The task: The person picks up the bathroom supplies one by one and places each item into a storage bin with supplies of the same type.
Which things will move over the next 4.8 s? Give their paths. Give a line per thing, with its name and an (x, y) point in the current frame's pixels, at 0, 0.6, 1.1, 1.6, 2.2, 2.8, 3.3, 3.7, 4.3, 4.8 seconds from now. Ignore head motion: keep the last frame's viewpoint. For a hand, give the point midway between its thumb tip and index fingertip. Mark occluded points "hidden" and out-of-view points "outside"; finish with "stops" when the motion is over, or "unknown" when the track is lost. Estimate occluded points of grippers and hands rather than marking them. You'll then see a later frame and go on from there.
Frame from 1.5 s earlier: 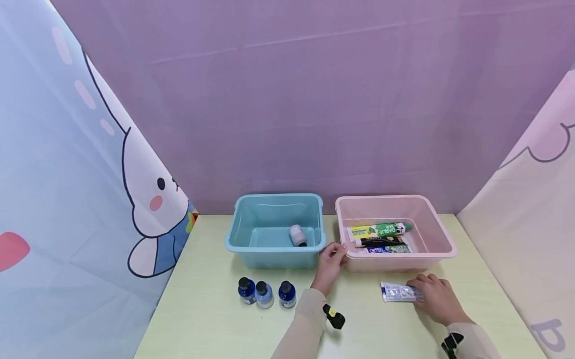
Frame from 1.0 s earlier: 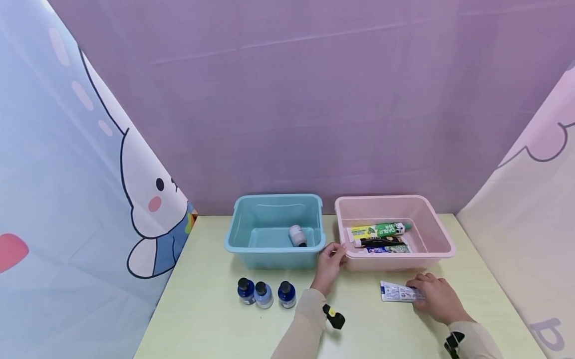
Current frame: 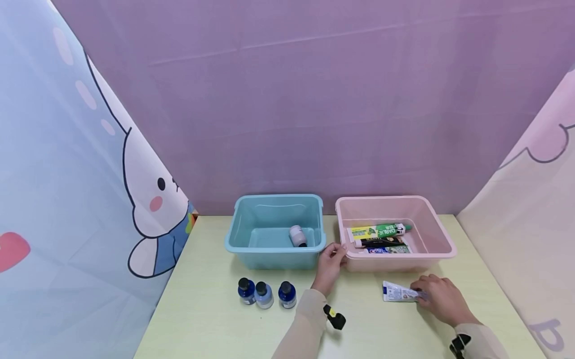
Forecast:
white and blue toothpaste tube: (405, 293) (405, 293) (406, 287) (406, 282) (407, 279) (408, 276) (408, 273) (407, 268) (403, 260) (402, 249)
right hand: (413, 296) (413, 296) (415, 290) (415, 285) (416, 282) (417, 278) (418, 275) (415, 270) (413, 261) (413, 250)

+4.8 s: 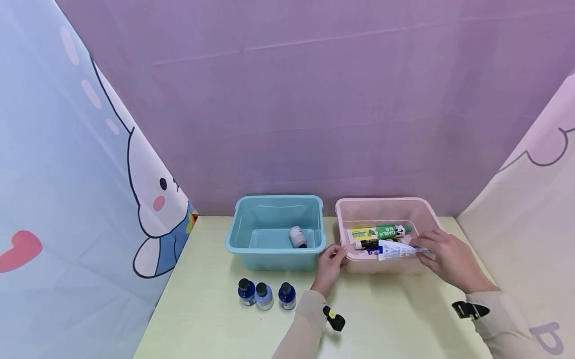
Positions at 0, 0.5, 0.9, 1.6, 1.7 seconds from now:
white and blue toothpaste tube: (402, 250) (394, 238) (391, 232) (382, 223) (381, 222)
right hand: (412, 251) (404, 238) (401, 231) (391, 222) (390, 222)

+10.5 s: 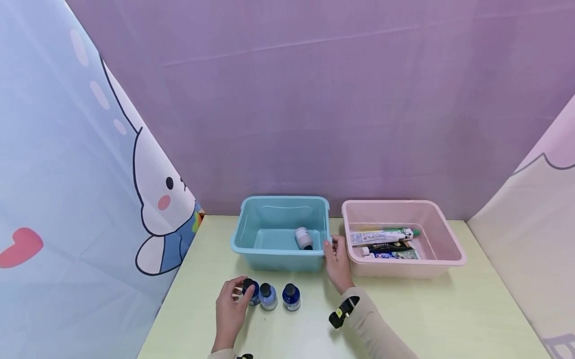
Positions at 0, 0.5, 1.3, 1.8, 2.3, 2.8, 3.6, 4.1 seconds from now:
dark blue bottle with black cap: (252, 292) (251, 292) (250, 291) (248, 286) (246, 282) (245, 279) (245, 269) (245, 258)
left hand: (248, 282) (248, 283) (245, 281) (243, 276) (241, 273) (240, 269) (240, 260) (240, 249)

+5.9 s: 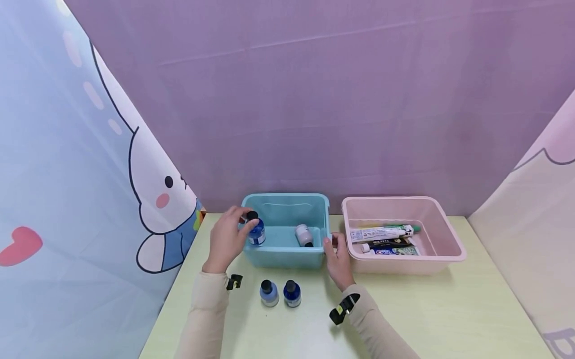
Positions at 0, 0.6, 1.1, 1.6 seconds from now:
dark blue bottle with black cap: (255, 228) (256, 227) (258, 223) (259, 217)

